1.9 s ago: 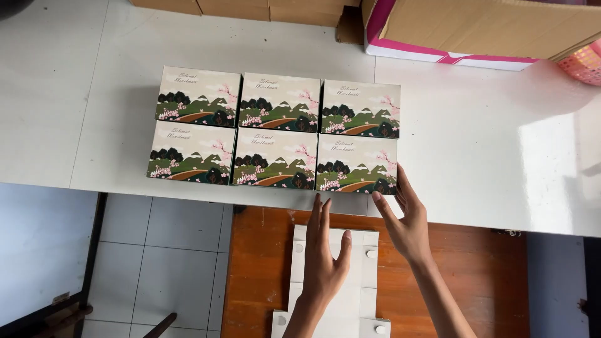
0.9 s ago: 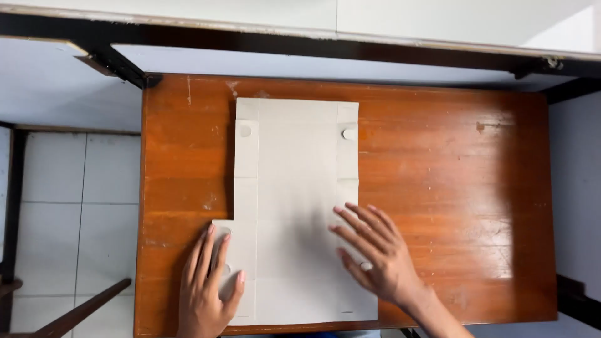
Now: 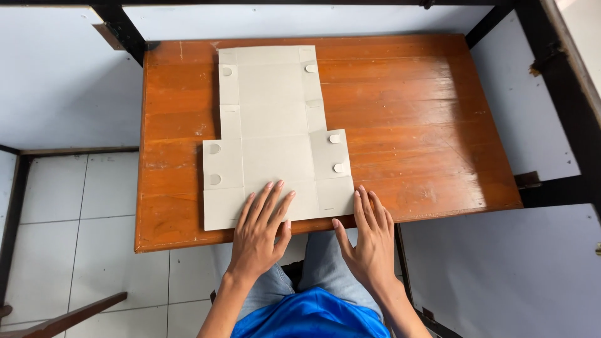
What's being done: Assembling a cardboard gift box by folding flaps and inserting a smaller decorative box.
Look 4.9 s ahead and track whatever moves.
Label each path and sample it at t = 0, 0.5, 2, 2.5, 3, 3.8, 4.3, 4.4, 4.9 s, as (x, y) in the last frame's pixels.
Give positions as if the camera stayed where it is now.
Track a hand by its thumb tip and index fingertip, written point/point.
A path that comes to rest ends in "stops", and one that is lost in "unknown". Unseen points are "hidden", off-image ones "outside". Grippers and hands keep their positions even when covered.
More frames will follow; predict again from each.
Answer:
left hand: (288, 220)/(293, 191) (277, 224)/(276, 190) (284, 220)/(284, 190) (218, 239)/(197, 215) (235, 239)/(234, 210) (263, 238)/(254, 204) (266, 231)/(253, 197) (264, 232)/(251, 198) (218, 234)/(197, 212)
right hand: (336, 223)/(356, 192) (290, 247)/(299, 210) (305, 254)/(314, 210) (241, 280)/(245, 230) (255, 259)/(251, 222) (271, 274)/(269, 238) (270, 272)/(274, 233) (266, 263)/(275, 225) (269, 256)/(277, 217)

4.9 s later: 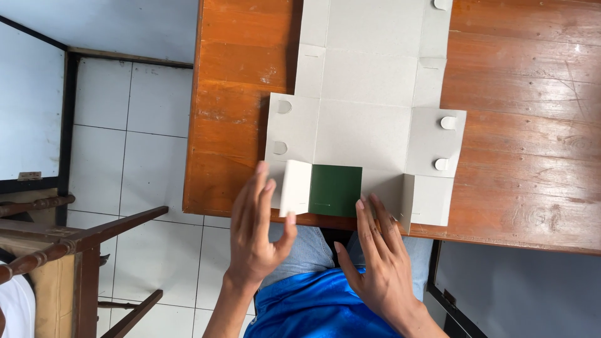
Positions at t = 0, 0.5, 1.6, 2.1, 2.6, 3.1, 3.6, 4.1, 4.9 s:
die-cut cardboard gift box blank: (366, 103) (367, 103) (376, 95) (372, 91) (372, 89) (374, 87) (368, 93) stops
left hand: (290, 211)/(272, 185) (304, 226)/(322, 180) (368, 159)/(389, 130) (389, 143)/(391, 131) (387, 140)/(392, 130) (379, 132)/(399, 75) (372, 141)/(395, 109) (375, 142)/(388, 119) (265, 140)/(253, 111)
right hand: (337, 242)/(360, 205) (336, 242)/(355, 202) (474, 169)/(485, 143) (448, 170)/(476, 135) (460, 170)/(469, 135) (429, 166)/(397, 132) (424, 153)/(411, 119) (434, 184)/(411, 167) (511, 185)/(487, 153)

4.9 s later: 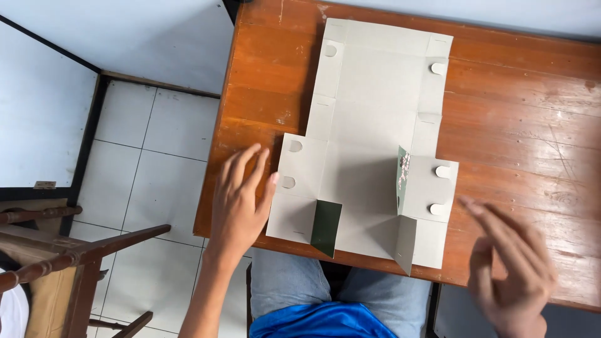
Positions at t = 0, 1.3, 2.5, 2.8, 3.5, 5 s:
left hand: (276, 176)/(268, 150) (303, 186)/(321, 162) (325, 190)/(340, 170) (341, 180)/(344, 130) (286, 165)/(321, 150) (340, 235)/(315, 214)
right hand: (494, 235)/(472, 205) (339, 243)/(318, 208) (329, 249)/(316, 218) (310, 258)/(323, 222) (441, 211)/(429, 194) (434, 230)/(444, 241)

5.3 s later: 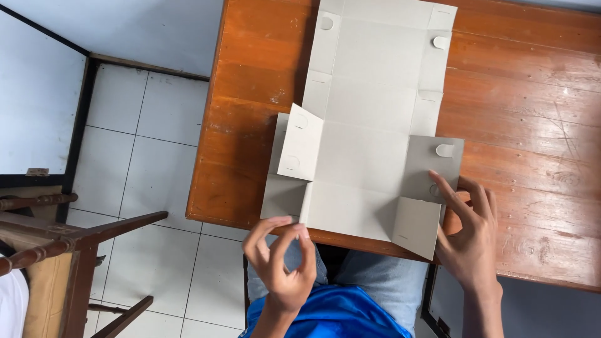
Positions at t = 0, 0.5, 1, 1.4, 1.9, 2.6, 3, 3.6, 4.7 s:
die-cut cardboard gift box blank: (366, 125) (368, 123) (375, 105) (373, 107) (376, 108) (386, 105) (383, 105) (377, 106) (360, 109)
left hand: (298, 227)/(301, 227) (359, 239)/(356, 208) (364, 180)/(369, 152) (413, 198)/(400, 184) (415, 189)/(429, 173) (416, 190)/(431, 177) (415, 188)/(428, 174) (415, 187)/(416, 177) (280, 169)/(283, 159)
right hand: (432, 212)/(434, 175) (425, 223)/(431, 175) (439, 190)/(437, 167) (437, 189)/(430, 200) (437, 184)/(425, 202) (426, 183)/(428, 207) (423, 207)/(429, 190) (423, 204)/(421, 191) (355, 188)/(363, 181)

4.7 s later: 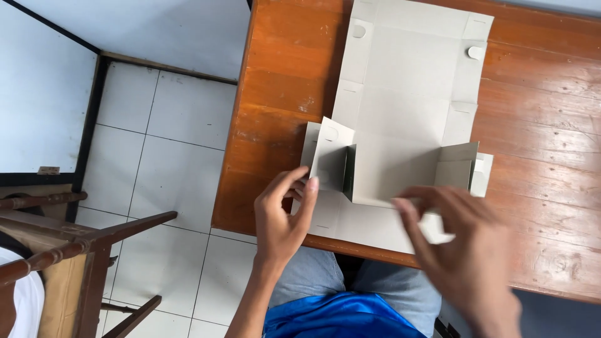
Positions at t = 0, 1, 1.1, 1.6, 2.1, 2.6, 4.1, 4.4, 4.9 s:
die-cut cardboard gift box blank: (400, 125) (383, 124) (382, 124) (377, 124) (372, 122) (371, 122) (418, 119) stops
left hand: (315, 184)/(315, 173) (329, 176)/(336, 187) (330, 176)/(335, 187) (332, 174)/(326, 198) (331, 175)/(329, 196) (333, 180)/(333, 192) (346, 180)/(346, 193) (347, 180)/(340, 195) (351, 181)/(338, 196)
right hand: (393, 206)/(401, 199) (346, 200)/(357, 182) (346, 199)/(358, 181) (345, 203)/(354, 189) (348, 205)/(360, 191) (347, 205)/(359, 190) (365, 193)/(361, 176) (356, 196)/(357, 179) (360, 187)/(361, 172)

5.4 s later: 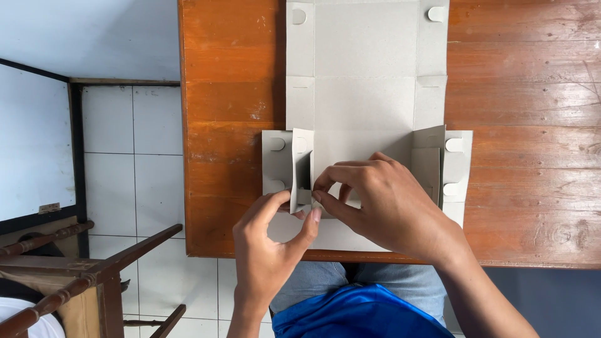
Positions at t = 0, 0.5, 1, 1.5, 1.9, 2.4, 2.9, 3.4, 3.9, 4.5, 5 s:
left hand: (316, 210)/(304, 205) (307, 203)/(305, 216) (312, 197)/(292, 222) (307, 192)/(297, 226) (308, 187)/(296, 224) (310, 191)/(287, 216) (337, 187)/(280, 222) (375, 105)/(383, 96) (395, 102)/(407, 63) (386, 109)/(413, 45) (388, 117)/(412, 43)
right hand: (315, 197)/(322, 204) (325, 193)/(335, 197) (415, 185)/(407, 176) (436, 179)/(443, 204) (432, 193)/(457, 220) (425, 186)/(466, 213) (448, 145)/(440, 181) (442, 128)/(449, 106) (450, 131)/(408, 109) (454, 128)/(426, 131) (464, 120)/(419, 120)

